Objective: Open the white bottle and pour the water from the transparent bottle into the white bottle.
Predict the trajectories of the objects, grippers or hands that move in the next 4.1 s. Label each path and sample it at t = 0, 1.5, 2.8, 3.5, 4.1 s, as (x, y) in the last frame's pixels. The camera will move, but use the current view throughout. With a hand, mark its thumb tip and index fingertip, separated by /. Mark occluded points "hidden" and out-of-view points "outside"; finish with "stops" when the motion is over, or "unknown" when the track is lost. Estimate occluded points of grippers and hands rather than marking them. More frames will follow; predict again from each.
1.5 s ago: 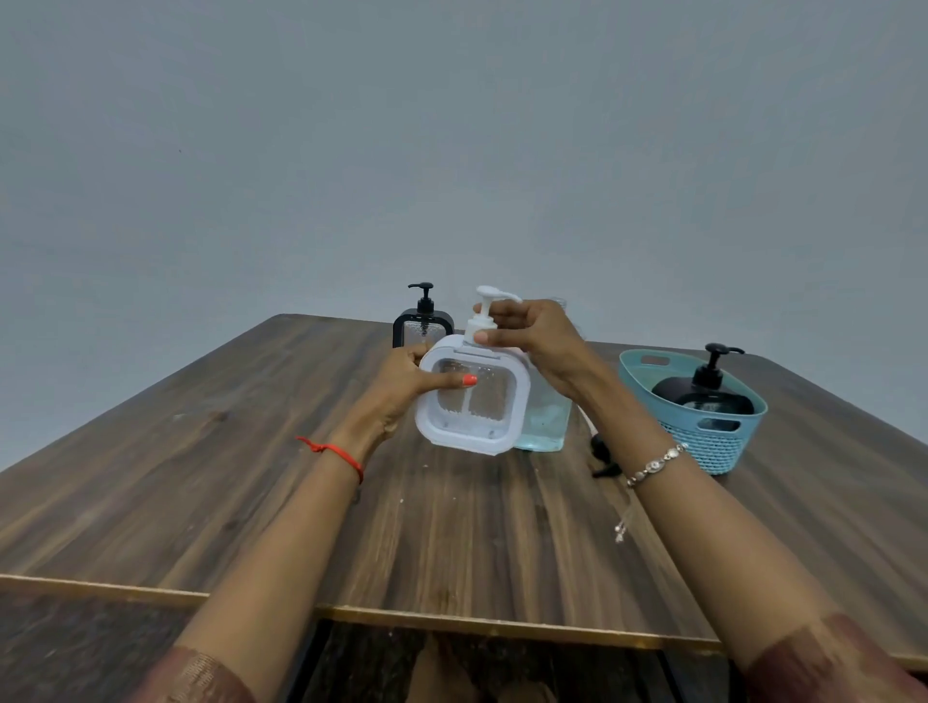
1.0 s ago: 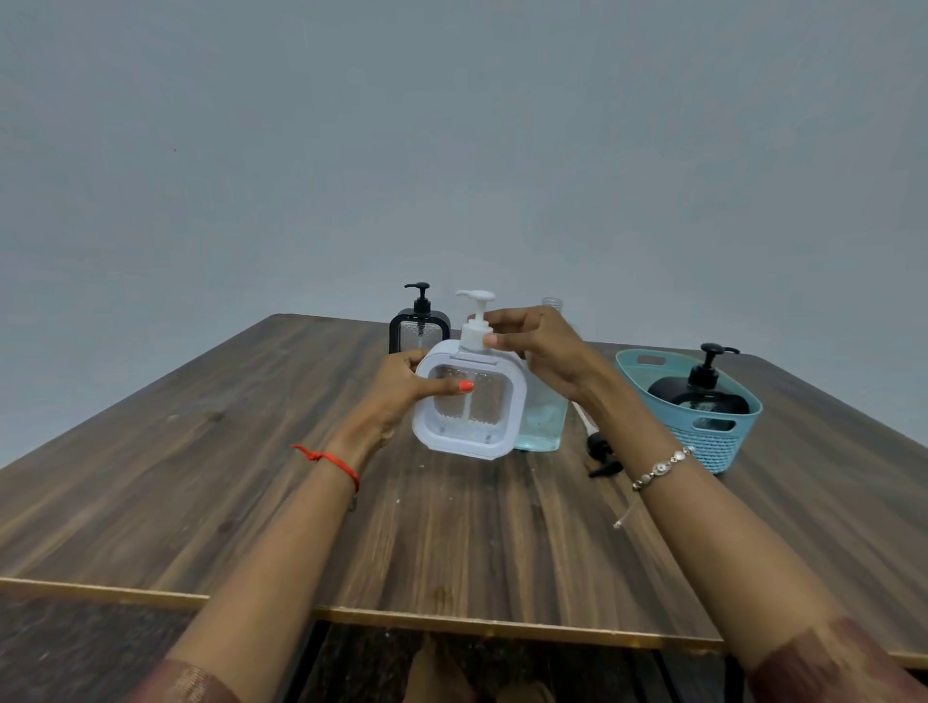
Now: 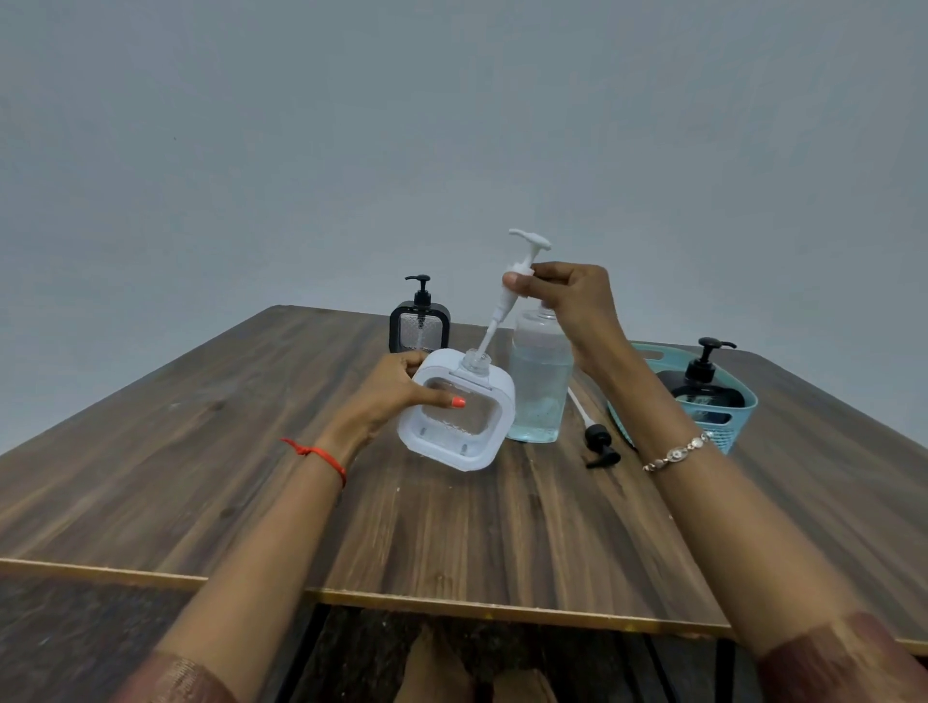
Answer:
white square dispenser bottle: (458, 410) (437, 395) (447, 386) (460, 367) (471, 377)
white pump head: (515, 283) (522, 470) stops
tall transparent bottle: (539, 375) (539, 375) (537, 367) (569, 339) (586, 342)
left hand: (460, 404)/(458, 375) (440, 386)/(421, 367) (451, 378)/(428, 358) (477, 362)/(432, 336) (487, 375)/(443, 343)
right hand: (506, 277)/(513, 274) (506, 494)/(506, 461) (513, 360)/(545, 326) (539, 360)/(548, 299) (559, 356)/(549, 298)

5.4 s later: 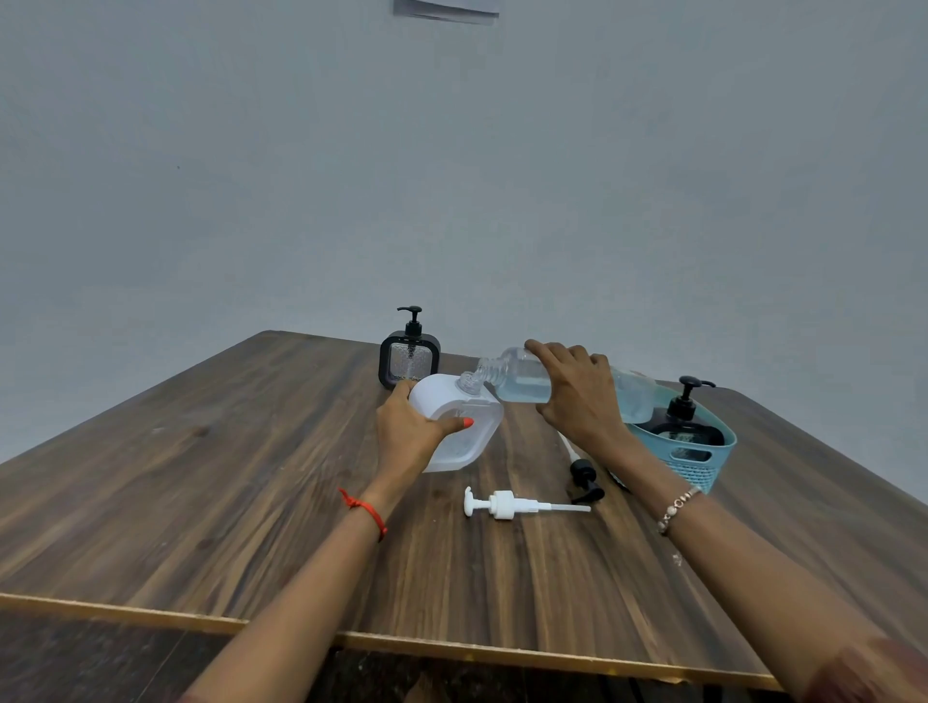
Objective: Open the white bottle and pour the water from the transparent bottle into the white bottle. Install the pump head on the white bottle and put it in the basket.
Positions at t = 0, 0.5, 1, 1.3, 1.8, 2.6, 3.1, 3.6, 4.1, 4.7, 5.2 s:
white square dispenser bottle: (455, 420) (456, 423) (456, 424) (455, 424) (455, 426) (454, 429) (451, 431) (443, 425) (434, 420) (438, 419) (453, 424)
white pump head: (510, 504) (510, 504) (510, 504) (510, 504) (510, 504) (510, 504) (510, 504) (510, 504) (510, 504) (506, 504) (521, 289)
tall transparent bottle: (568, 384) (569, 385) (569, 384) (569, 386) (568, 385) (567, 386) (558, 389) (532, 398) (528, 407) (535, 414) (535, 414)
left hand: (471, 417)/(429, 384) (471, 422)/(430, 389) (470, 422)/(428, 389) (470, 421)/(426, 389) (468, 422)/(427, 389) (468, 425)/(426, 393) (463, 425)/(423, 395) (453, 419)/(417, 394) (442, 412)/(410, 390) (446, 412)/(416, 391) (460, 417)/(431, 396)
right hand: (543, 406)/(533, 349) (545, 406)/(533, 352) (545, 406)/(533, 352) (545, 407)/(532, 352) (545, 411)/(532, 353) (547, 414)/(529, 356) (528, 399)/(518, 344) (510, 389)/(536, 349) (515, 401)/(536, 354) (493, 521)/(490, 502) (526, 277)/(526, 268)

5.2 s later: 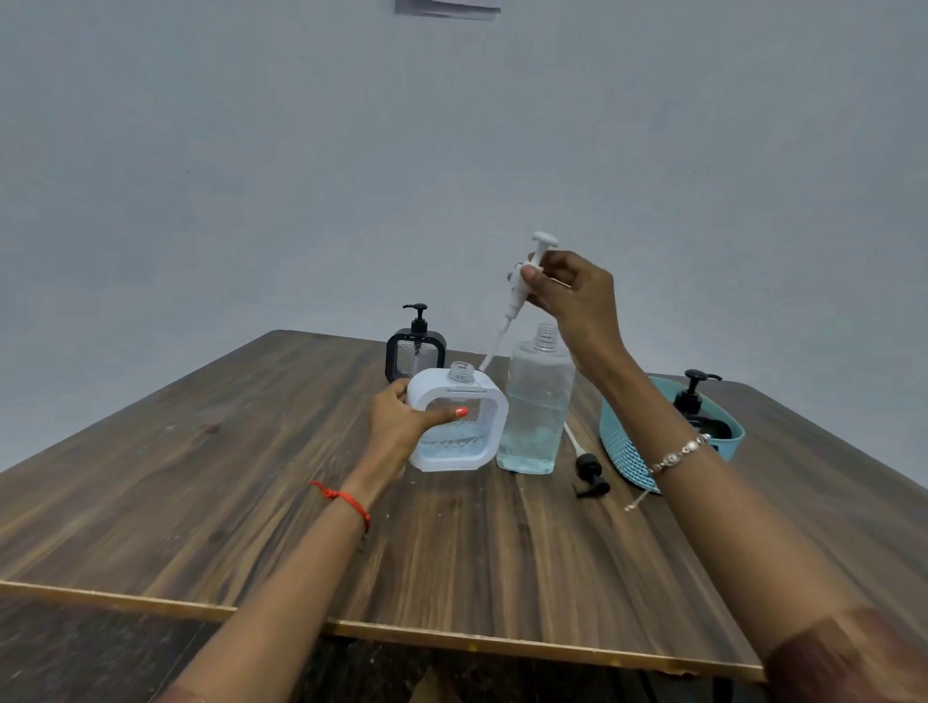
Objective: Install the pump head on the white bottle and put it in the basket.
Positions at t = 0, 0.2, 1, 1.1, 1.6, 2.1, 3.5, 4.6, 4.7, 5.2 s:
white square dispenser bottle: (457, 419) (459, 423) (466, 419) (464, 419) (469, 417) (477, 415) (475, 420) (593, 432) (618, 409) (678, 315)
white pump head: (522, 284) (506, 283) (469, 357) (471, 357) (473, 361) (481, 356) (481, 358) (609, 377) (635, 356) (693, 269)
left hand: (464, 412)/(435, 392) (465, 417)/(437, 392) (468, 413)/(446, 387) (470, 412)/(446, 386) (472, 410)/(450, 385) (479, 409)/(461, 379) (479, 412)/(456, 387) (604, 417)/(575, 388) (619, 392)/(596, 362) (650, 303)/(661, 287)
right hand: (527, 272)/(527, 263) (508, 271)/(509, 262) (457, 356)/(472, 346) (457, 363)/(478, 353) (504, 359)/(499, 352) (491, 361)/(483, 338) (457, 364)/(473, 367) (628, 430)/(618, 385) (658, 408)/(654, 362) (714, 311)/(709, 278)

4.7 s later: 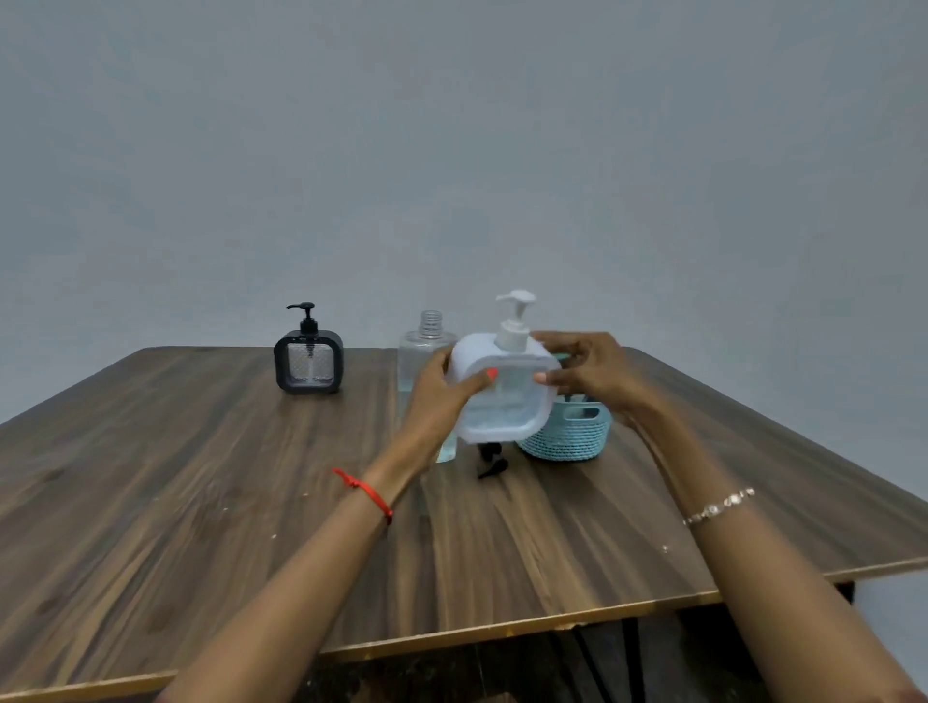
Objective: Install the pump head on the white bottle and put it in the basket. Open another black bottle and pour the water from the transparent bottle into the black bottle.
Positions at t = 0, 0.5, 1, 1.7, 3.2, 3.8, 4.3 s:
white square dispenser bottle: (503, 387) (554, 291) (555, 361) (549, 367) (532, 374) stops
white pump head: (512, 333) (561, 245) (561, 327) (557, 352) stops
left hand: (495, 371)/(475, 344) (524, 281)/(533, 265) (532, 360)/(529, 330) (523, 370)/(522, 362) (305, 322)/(289, 297) (294, 365)/(260, 350) (292, 362)/(282, 356)
right hand: (535, 381)/(529, 337) (582, 284)/(576, 253) (587, 353)/(574, 333) (596, 372)/(580, 367) (327, 293)/(338, 280) (311, 356)/(344, 334) (321, 352)/(323, 348)

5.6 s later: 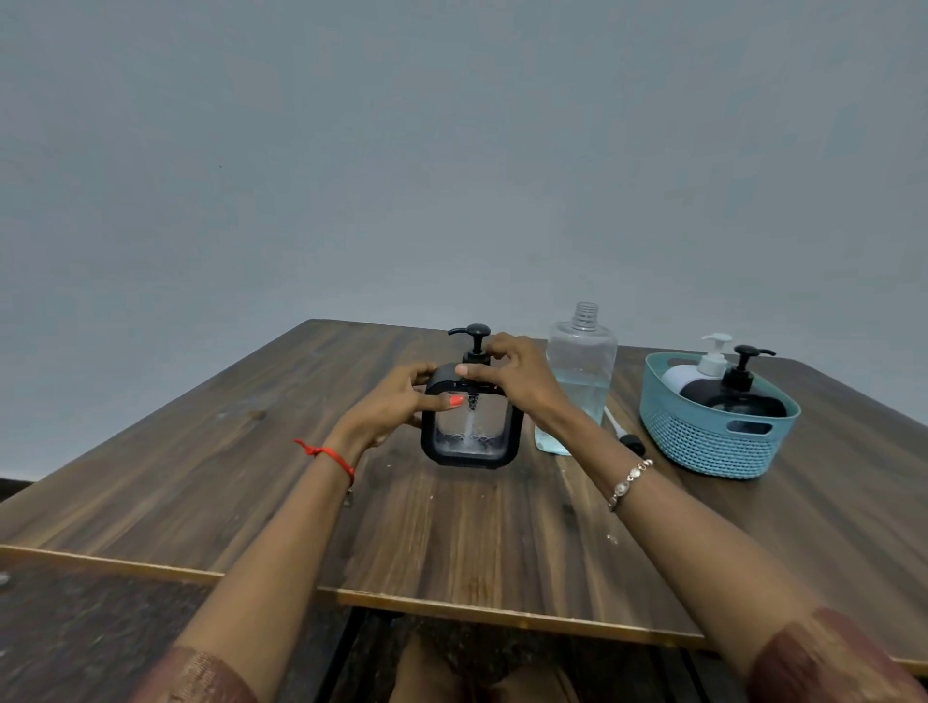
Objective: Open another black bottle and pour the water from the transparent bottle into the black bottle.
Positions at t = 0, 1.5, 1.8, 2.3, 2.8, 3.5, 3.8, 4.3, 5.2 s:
tall transparent bottle: (577, 383) (577, 383) (577, 383) (577, 383) (577, 383) (577, 383) (575, 388) (578, 374) (600, 341)
black square bottle with clear window: (471, 417) (477, 417) (474, 416) (438, 404) (435, 404) (454, 375) (464, 378) (483, 372) (490, 369)
black pump head: (476, 355) (484, 357) (490, 339) (519, 385) (504, 457) stops
left hand: (460, 401)/(461, 378) (469, 399)/(458, 373) (465, 400)/(455, 372) (430, 387)/(414, 367) (428, 389)/(409, 367) (455, 369)/(429, 352) (470, 370)/(446, 349) (491, 367)/(468, 343) (502, 368)/(475, 341)
right hand: (455, 367)/(466, 372) (463, 376)/(477, 367) (491, 354)/(483, 335) (518, 397)/(517, 374) (523, 464)/(502, 447) (594, 345)/(627, 321) (557, 375)/(564, 355) (550, 358)/(579, 330) (581, 349)/(562, 300)

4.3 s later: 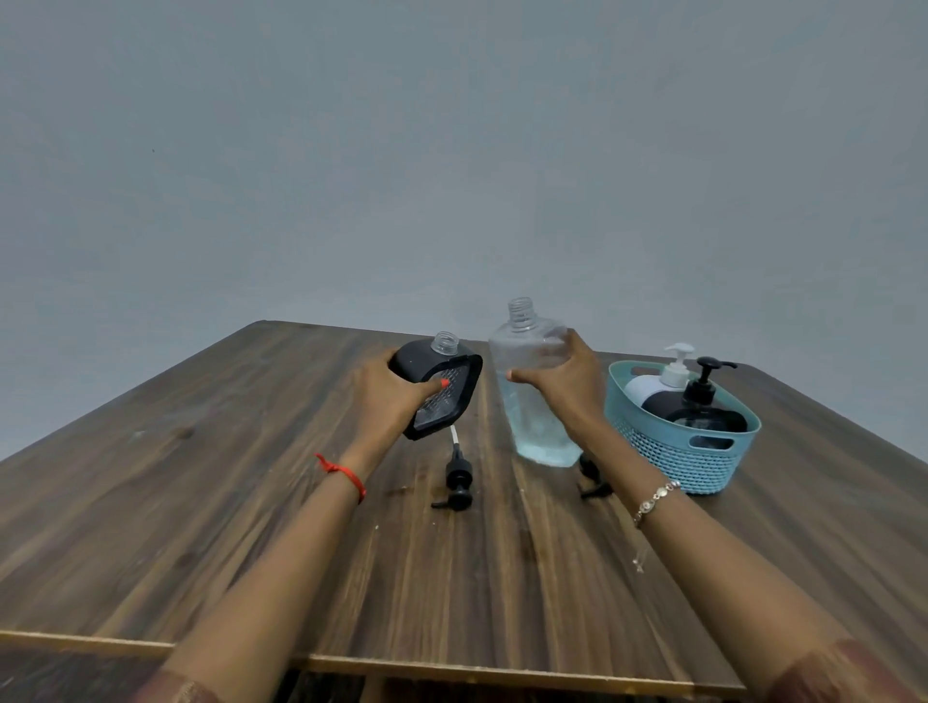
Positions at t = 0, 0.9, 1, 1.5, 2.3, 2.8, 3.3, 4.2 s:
tall transparent bottle: (538, 387) (561, 354) (561, 355) (564, 353) (570, 355) (569, 354) (563, 353) (562, 357)
black square bottle with clear window: (436, 386) (442, 383) (442, 384) (441, 388) (444, 395) (442, 397) (437, 401) (438, 405)
left hand: (445, 381)/(421, 354) (456, 382)/(427, 353) (456, 382)/(428, 353) (456, 387)/(429, 356) (459, 392)/(429, 363) (457, 395)/(429, 368) (453, 398)/(425, 369) (452, 402)/(424, 368)
right hand: (509, 370)/(540, 341) (541, 362)/(522, 308) (541, 362)/(522, 309) (547, 362)/(522, 311) (549, 363)/(523, 312) (549, 364)/(521, 312) stops

